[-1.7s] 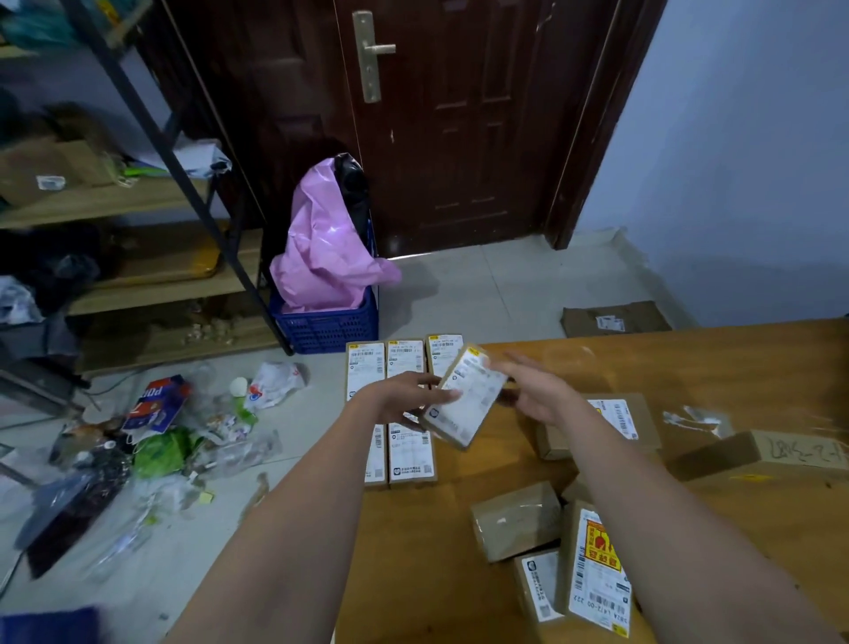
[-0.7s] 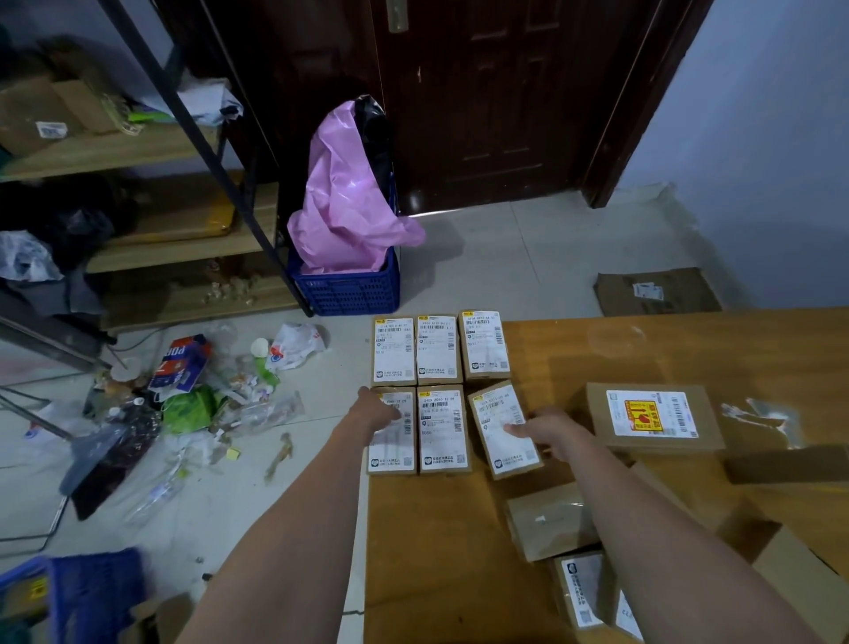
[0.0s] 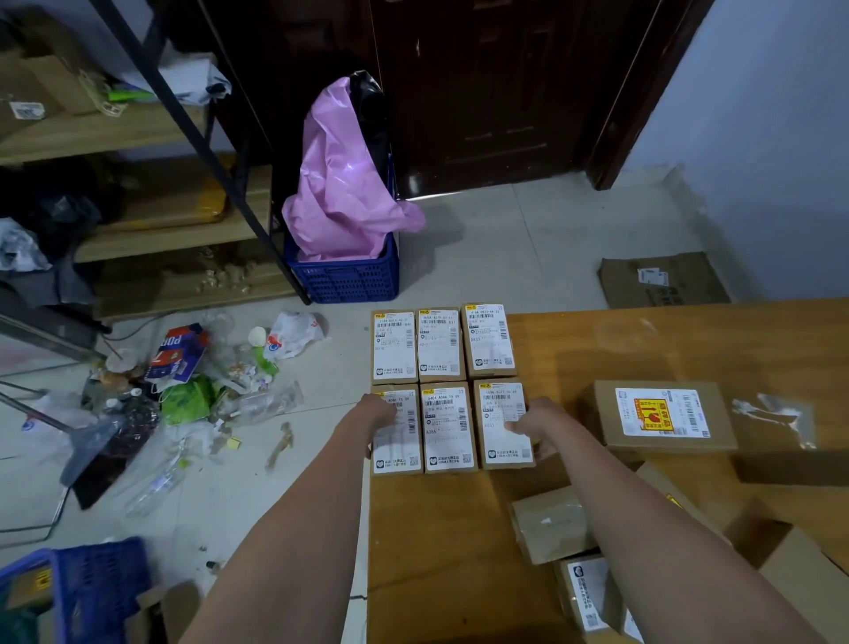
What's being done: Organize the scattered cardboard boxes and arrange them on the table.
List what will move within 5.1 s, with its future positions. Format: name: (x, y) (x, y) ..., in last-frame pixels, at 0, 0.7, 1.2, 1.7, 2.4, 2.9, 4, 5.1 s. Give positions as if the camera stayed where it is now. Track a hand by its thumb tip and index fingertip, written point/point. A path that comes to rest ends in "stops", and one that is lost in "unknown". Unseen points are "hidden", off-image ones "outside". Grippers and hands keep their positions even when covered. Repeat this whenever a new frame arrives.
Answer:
small box with shipping label and yellow fragile sticker: (624, 613) (624, 613) (624, 613) (624, 613) (672, 596) (670, 583) (383, 552) (390, 534)
left hand: (387, 411)/(385, 417) (389, 400)/(375, 400) (426, 383)/(396, 369) (599, 398)/(569, 382) (669, 524)/(618, 500) (662, 522)/(635, 506) (373, 508)/(372, 483) (376, 509)/(373, 508)
right hand: (506, 431)/(514, 423) (501, 420)/(506, 413) (536, 395)/(565, 371) (672, 417)/(671, 418) (679, 546)/(694, 554) (664, 530)/(673, 533) (406, 533)/(419, 486) (398, 536)/(417, 522)

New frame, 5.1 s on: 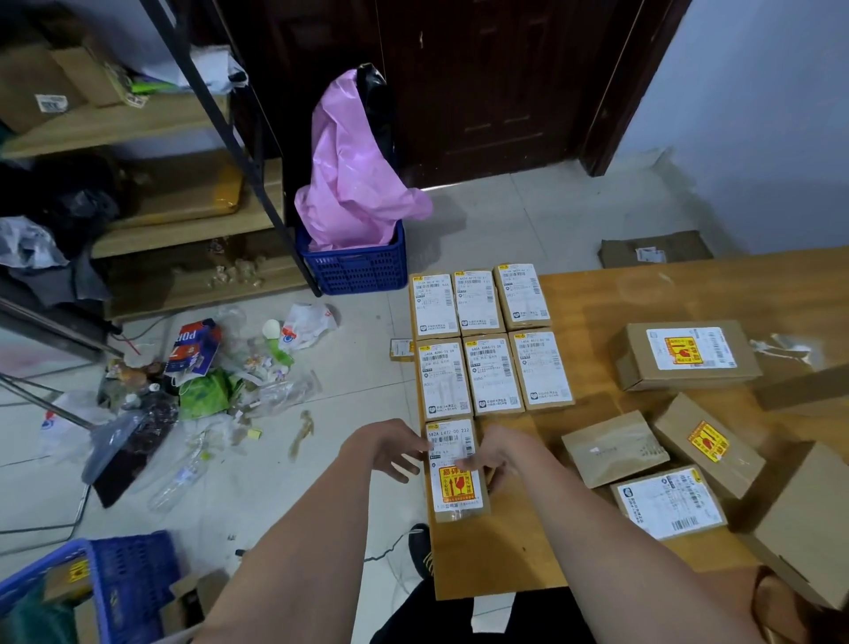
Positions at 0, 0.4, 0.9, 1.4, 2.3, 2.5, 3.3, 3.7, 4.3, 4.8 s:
small taped box with shipping label and yellow fragile sticker: (614, 449) (614, 449) (614, 449) (614, 449) (619, 450) (623, 450) (602, 383) (557, 391) (535, 455) (520, 466)
left hand: (436, 449)/(430, 452) (439, 440)/(435, 439) (436, 417)/(422, 423) (488, 354)/(489, 363) (594, 433)/(564, 433) (603, 430)/(579, 432) (617, 416)/(581, 372) (558, 389)/(534, 381) (458, 428)/(435, 407) (462, 457)/(426, 401)
right hand: (458, 473)/(470, 465) (462, 468)/(470, 460) (464, 455)/(481, 443) (551, 386)/(559, 385) (663, 436)/(660, 434) (656, 425)/(653, 427) (626, 342)/(645, 378) (573, 400)/(559, 398) (548, 467)/(544, 441) (530, 475)/(541, 454)

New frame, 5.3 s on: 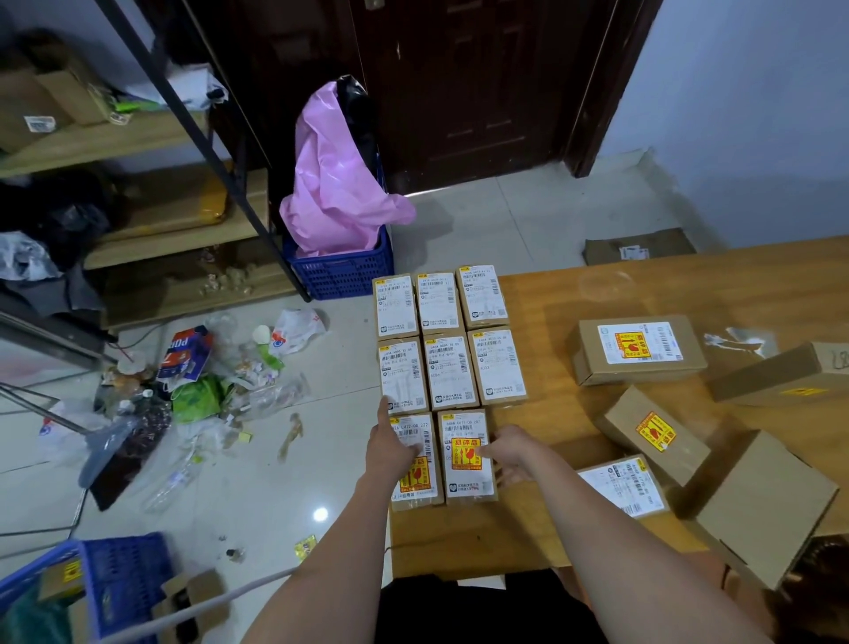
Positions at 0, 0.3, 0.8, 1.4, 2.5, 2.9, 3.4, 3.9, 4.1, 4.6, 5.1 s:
left hand: (420, 447)/(385, 397) (418, 448)/(386, 396) (414, 447)/(378, 403) (397, 376)/(364, 361) (386, 302)/(362, 308) (393, 315)/(381, 302) (375, 315)/(393, 341) (377, 343)/(399, 368) (363, 400)/(376, 419) (401, 435)/(397, 457) (400, 439)/(394, 462)
right hand: (474, 457)/(484, 453) (473, 455)/(484, 449) (471, 454)/(480, 450) (531, 368)/(549, 352) (510, 298)/(528, 286) (484, 305)/(486, 302) (508, 289)/(509, 316) (516, 336)/(520, 343) (533, 381)/(556, 393) (467, 458)/(478, 450) (464, 454)/(478, 444)

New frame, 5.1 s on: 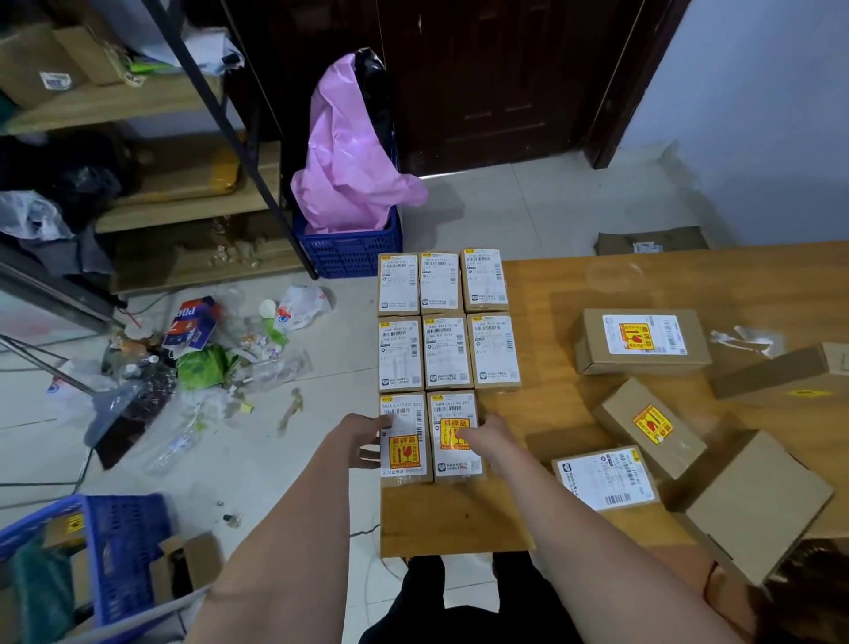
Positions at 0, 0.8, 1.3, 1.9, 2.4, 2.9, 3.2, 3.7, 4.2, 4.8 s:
small cardboard box with white barcode label: (605, 479) (603, 482) (584, 472) (534, 444) (516, 438) (507, 432) (516, 418) stops
flat box with handwriting, label and fragile sticker: (793, 373) (793, 373) (793, 373) (793, 373) (793, 373) (793, 373) (793, 373) (793, 373) (793, 368) (765, 283)
left hand: (395, 415)/(387, 438) (557, 441)/(560, 437) (565, 460)/(556, 453) (473, 397)/(474, 402) (411, 423)/(371, 413) (412, 424)/(389, 422) (424, 360)/(402, 360) (616, 359)/(606, 354) (724, 341)/(724, 330) (729, 280)/(716, 257)
right hand: (458, 434)/(473, 426) (630, 480)/(675, 488) (588, 469)/(620, 458) (533, 447)/(545, 430) (514, 438)/(525, 429) (504, 432)/(511, 424) (535, 393)/(561, 401) (691, 392)/(693, 391) (841, 381)/(842, 335) (817, 240)/(833, 239)

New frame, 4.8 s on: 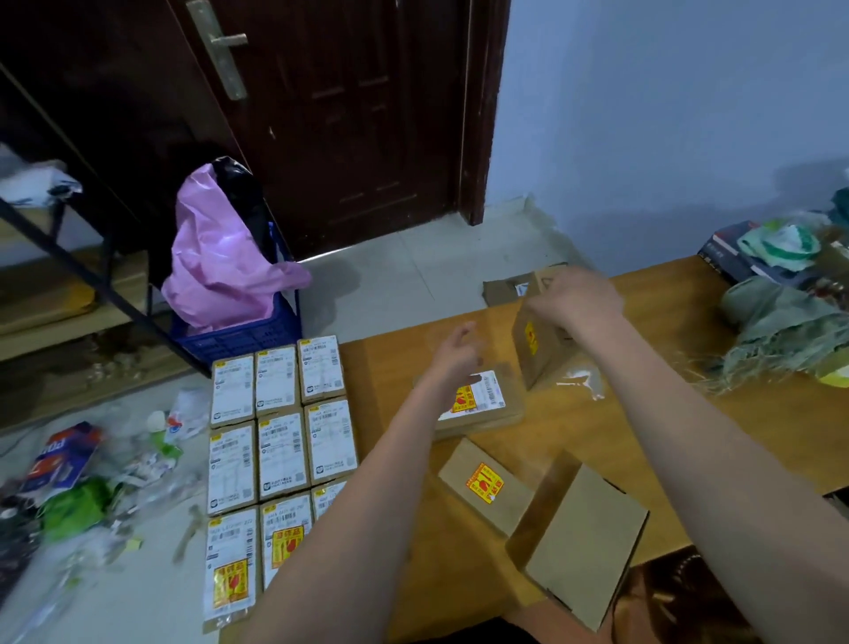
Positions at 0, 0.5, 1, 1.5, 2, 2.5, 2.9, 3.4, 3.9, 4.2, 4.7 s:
flat box with handwriting, label and fragile sticker: (547, 332) (407, 323) (381, 338) (390, 313) (400, 340) (391, 346) (389, 346) (388, 346) (390, 338) (394, 344) (394, 344)
left hand: (488, 345)/(482, 323) (388, 334)/(370, 328) (360, 330)/(328, 324) (367, 324)/(340, 319) (338, 381)/(322, 337) (336, 382)/(321, 338) (337, 382)/(321, 339) (337, 381)/(321, 337) (364, 367)/(347, 332) (404, 384)/(392, 351) (438, 412)/(434, 401)
right hand: (539, 303)/(558, 297) (412, 285)/(435, 273) (405, 327)/(438, 292) (411, 319)/(425, 320) (416, 344)/(436, 343) (410, 353)/(428, 340) (410, 354)/(423, 341) (410, 357)/(425, 339) (426, 335)/(446, 324) (465, 347)/(482, 334) (502, 395)/(530, 382)

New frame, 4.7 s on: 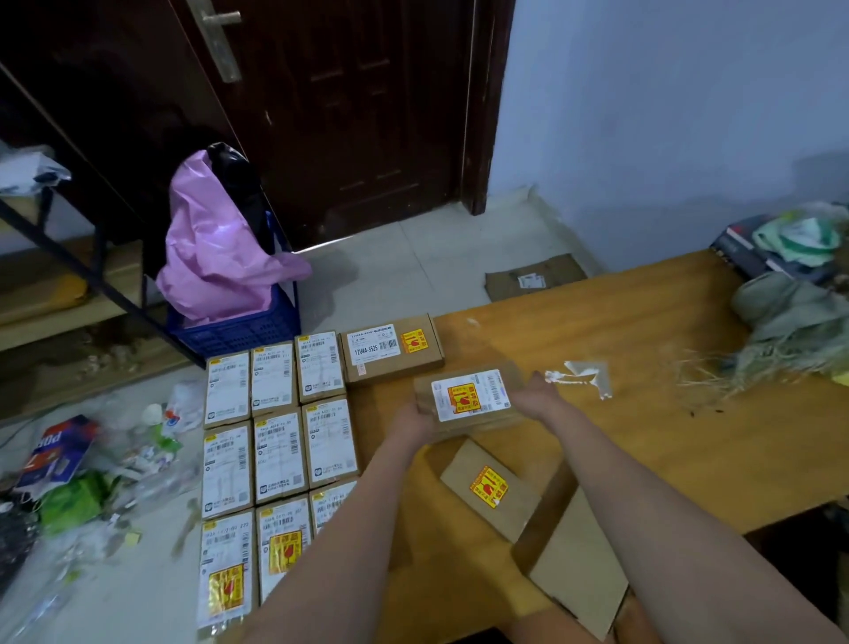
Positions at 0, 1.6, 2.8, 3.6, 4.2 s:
long box with fragile sticker on white label: (470, 397) (536, 377) stops
wide flat brown box with small white label: (578, 558) (589, 530) (411, 394) (396, 390) (427, 389)
left hand: (438, 412)/(434, 400) (631, 508)/(611, 488) (394, 392)/(391, 393) (389, 396)/(375, 400) (403, 421)/(404, 426)
right hand: (504, 394)/(534, 378) (608, 503)/(637, 516) (449, 364)/(461, 373) (430, 387)/(453, 391) (447, 379)/(462, 374)

